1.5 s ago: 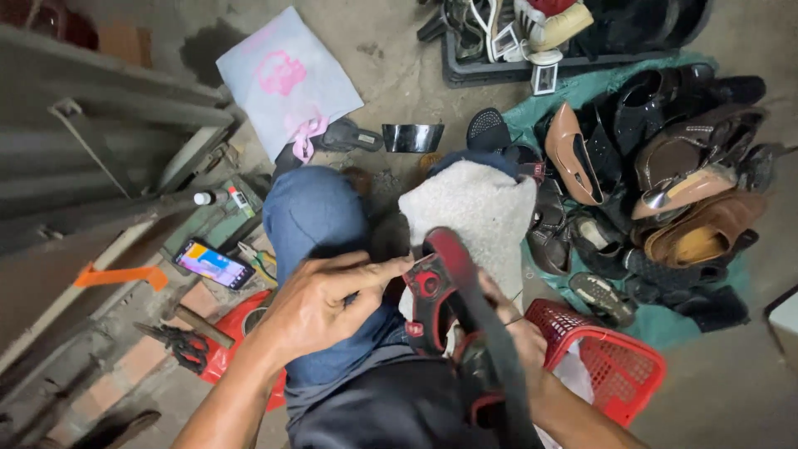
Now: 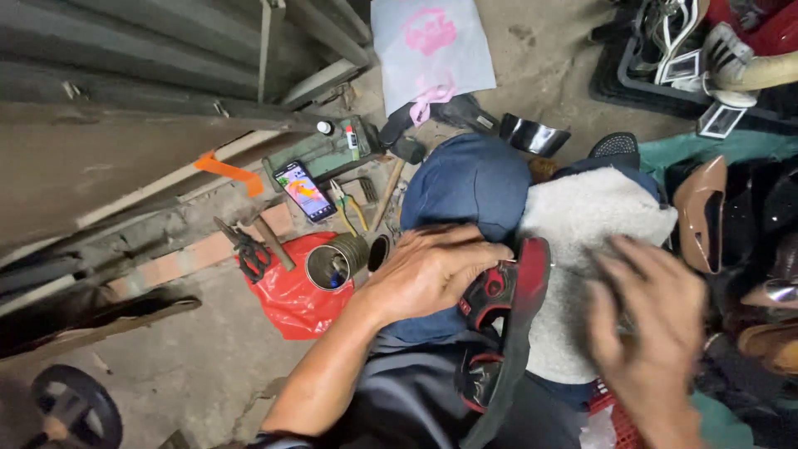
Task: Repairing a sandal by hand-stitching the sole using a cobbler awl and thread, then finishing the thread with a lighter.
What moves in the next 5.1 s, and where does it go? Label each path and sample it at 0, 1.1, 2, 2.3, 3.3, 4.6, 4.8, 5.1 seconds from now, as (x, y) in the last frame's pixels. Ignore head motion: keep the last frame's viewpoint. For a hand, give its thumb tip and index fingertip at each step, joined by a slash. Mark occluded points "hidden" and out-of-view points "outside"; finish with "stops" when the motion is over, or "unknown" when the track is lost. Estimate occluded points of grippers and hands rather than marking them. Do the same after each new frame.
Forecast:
black and red sandal: (501, 334) (504, 309) (525, 303) (511, 306) (507, 308) stops
black stitching thread: (567, 264) hidden hidden hidden (586, 271) hidden hidden hidden
left hand: (484, 261)/(509, 253) (491, 252)/(513, 233) (510, 260)/(549, 247) (501, 259)/(530, 241) (470, 256)/(515, 242) (481, 251)/(515, 236) stops
right hand: (599, 283)/(604, 261) (566, 265)/(573, 244) (576, 275)/(581, 261) (576, 274)/(576, 259) (636, 271)/(667, 242) (559, 269)/(561, 243) (560, 270)/(561, 243) (559, 281)/(561, 242)

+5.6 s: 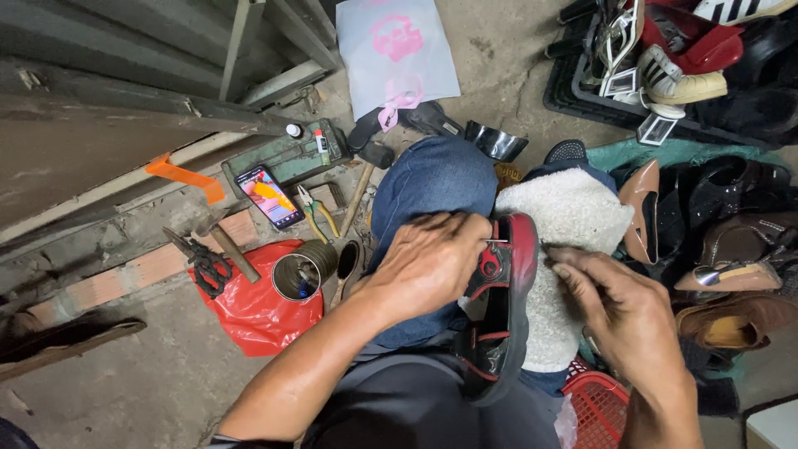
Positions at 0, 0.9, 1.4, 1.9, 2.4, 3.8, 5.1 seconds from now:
black and red sandal: (501, 307) (508, 302) (498, 302) (500, 301) (507, 307) (508, 302) (515, 317)
dark-handled stitching awl: (491, 241) (424, 241) (391, 241) (413, 239) (430, 237) (473, 240) (502, 234)
black stitching thread: (555, 246) (481, 239) (447, 236) (460, 231) (468, 227) hidden (547, 328)
left hand: (472, 253)/(476, 243) (507, 259)/(465, 234) (436, 263)/(381, 248) (444, 253)/(408, 248) (456, 241)/(427, 244) (488, 234)/(478, 231) (479, 234)/(465, 244)
right hand: (560, 277)/(551, 258) (545, 279)/(553, 271) (543, 278)/(541, 238) (596, 308)/(581, 314) (556, 311)/(548, 324) (518, 334)/(539, 321) (529, 340)/(547, 322)

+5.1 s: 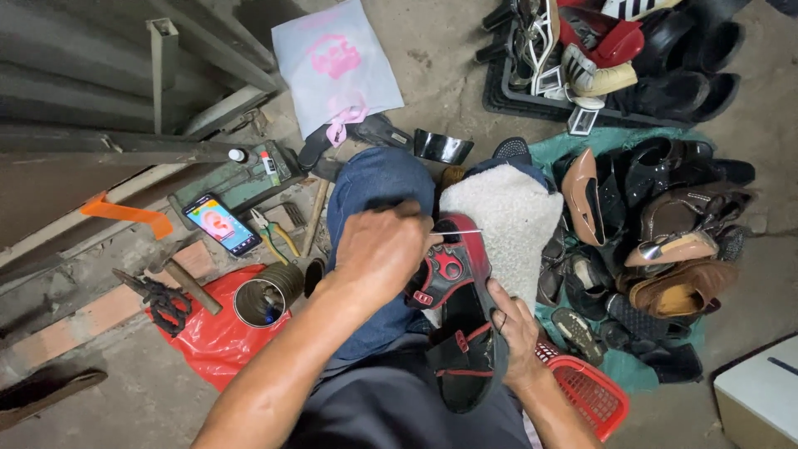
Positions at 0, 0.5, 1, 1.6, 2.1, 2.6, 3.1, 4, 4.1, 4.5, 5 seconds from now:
black and red sandal: (464, 312) (471, 311) (467, 316) (475, 312) (475, 314) (480, 313) (463, 309) (456, 310) (446, 311) (467, 303) (463, 303)
dark-handled stitching awl: (443, 233) (460, 240) (459, 232) (468, 221) (468, 219) (469, 212) (432, 245) (360, 254) (345, 260) (312, 257) (418, 248)
black stitching thread: (499, 318) (518, 316) hidden hidden hidden hidden hidden (400, 242) (390, 249) (385, 240) (440, 243)
left hand: (421, 236)/(410, 247) (425, 235)/(426, 243) (454, 255)/(422, 250) (455, 232)/(443, 224) (461, 235)/(444, 231) (451, 224)/(447, 222) (447, 255)/(435, 254) (388, 256)/(387, 255) (373, 260)/(376, 252) (354, 254)/(356, 251) (403, 249)/(425, 204)
right hand: (485, 333)/(496, 312) (504, 332)/(515, 311) (500, 332)/(512, 315) (522, 323)/(523, 298) (511, 332)/(524, 312) (526, 331)/(528, 306) (493, 329)/(508, 308) (482, 336)/(491, 313) (485, 346)/(492, 312) (481, 349)/(514, 278) (488, 329)/(490, 295)

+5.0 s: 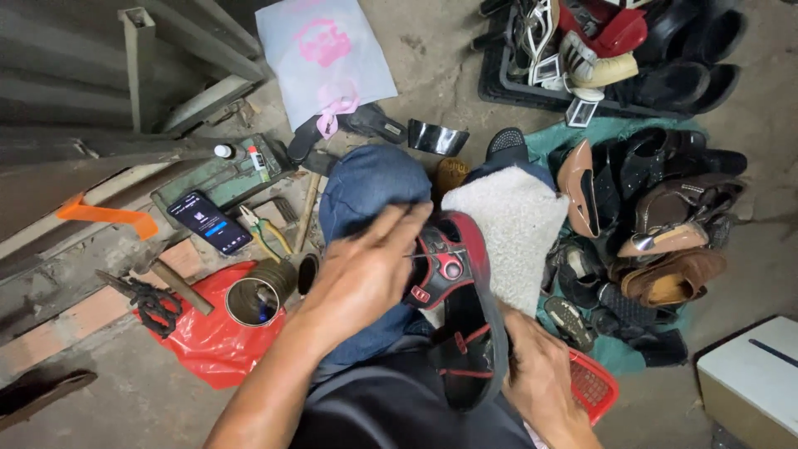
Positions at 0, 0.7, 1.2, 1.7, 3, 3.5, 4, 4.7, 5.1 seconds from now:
black and red sandal: (464, 309) (475, 297) (479, 305) (466, 308) (480, 324) (478, 321) (475, 315) (472, 308) (512, 312)
dark-handled stitching awl: (418, 256) (423, 241) (441, 257) (412, 254) hidden hidden (194, 276) (222, 288) hidden
black stitching thread: (441, 251) (517, 254) (510, 272) (504, 285) (404, 228) (395, 228) (390, 223) (388, 220) (397, 218)
left hand: (403, 257)/(424, 210) (434, 240)/(446, 233) (443, 254)/(449, 250) (408, 257)/(417, 245) (205, 229)/(166, 214) (167, 231)/(162, 224) (197, 276)/(197, 276) (225, 290)/(226, 291) (257, 298)/(258, 291)
right hand: (489, 335)/(491, 300) (611, 293)/(599, 311) (558, 338)/(547, 337) (499, 351)/(518, 323) (529, 353)/(520, 315) (528, 346)/(520, 310) (521, 336)/(498, 304) (520, 326)/(493, 293) (576, 326)/(516, 304)

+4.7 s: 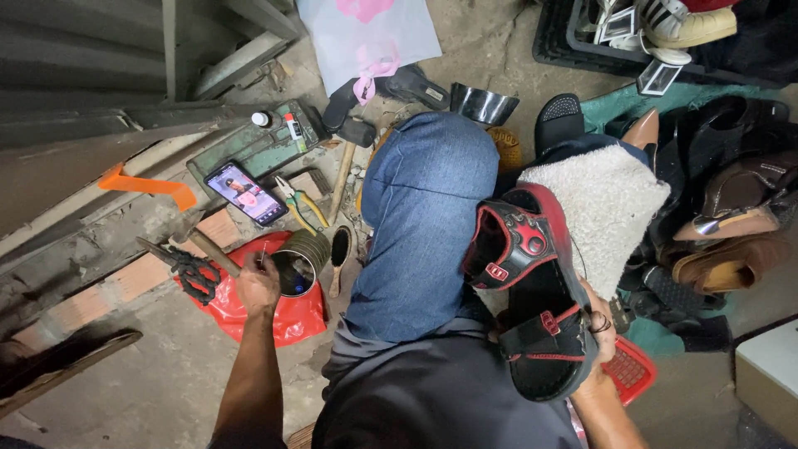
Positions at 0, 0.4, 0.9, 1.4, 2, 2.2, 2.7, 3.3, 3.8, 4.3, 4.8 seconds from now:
black and red sandal: (534, 292) (571, 296) (640, 287) (638, 288) (648, 295) (644, 292) (655, 291) (641, 286) (649, 290) (677, 298) (633, 311)
awl with light wooden handle: hidden hidden (330, 256) (341, 227) (469, 274) (542, 248) (578, 240) (523, 264) (561, 279) (569, 281) hidden
black stitching thread: (443, 193) (447, 190) (472, 214) (479, 209) (485, 213) (483, 213) (478, 212) (472, 211) (480, 214) (477, 212) (439, 201)
left hand: (265, 257)/(266, 258) (297, 266)/(297, 260) (343, 259)/(333, 247) (350, 243)/(340, 214) (500, 290)/(486, 262) (581, 274)/(562, 236) (601, 243)/(592, 234) (516, 285)/(524, 261) (563, 295)/(567, 273) (563, 291)/(570, 271) (541, 285)/(549, 279)
right hand: (591, 316)/(556, 277) (645, 315)/(574, 287) (721, 338)/(710, 261) (724, 326)/(703, 264) (714, 332)/(727, 281) (690, 328)/(701, 281) (646, 312)/(661, 300) (688, 312)/(707, 272) (692, 315)/(701, 286) (695, 317)/(710, 275) (603, 332)/(641, 289)

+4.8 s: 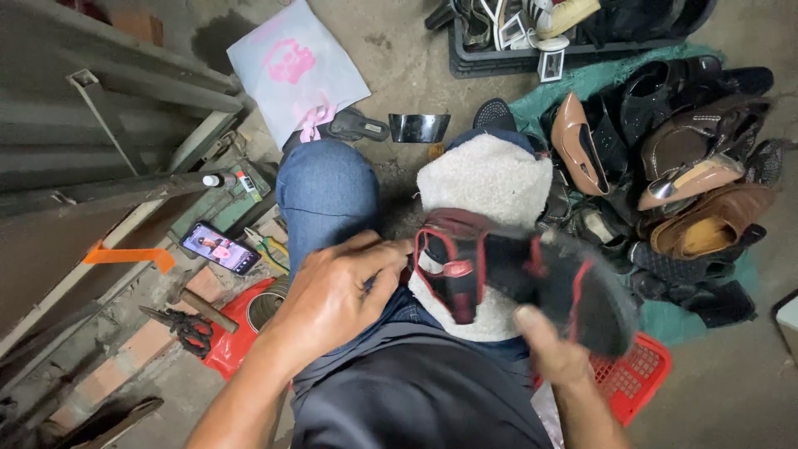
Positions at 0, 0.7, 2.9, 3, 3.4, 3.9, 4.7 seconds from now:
black and red sandal: (517, 277) (457, 296) (450, 261) (449, 264) (402, 302) (389, 316) (437, 292)
black stitching thread: (343, 216) (532, 253) hidden hidden hidden (421, 279) (301, 206)
left hand: (395, 264)/(412, 259) (398, 248)/(401, 261) (403, 252)/(411, 253) (403, 256)/(425, 237) (369, 268)/(389, 256) (374, 282)/(372, 280) (396, 253)/(393, 257)
right hand: (520, 307)/(550, 259) (516, 371)/(484, 297) unknown

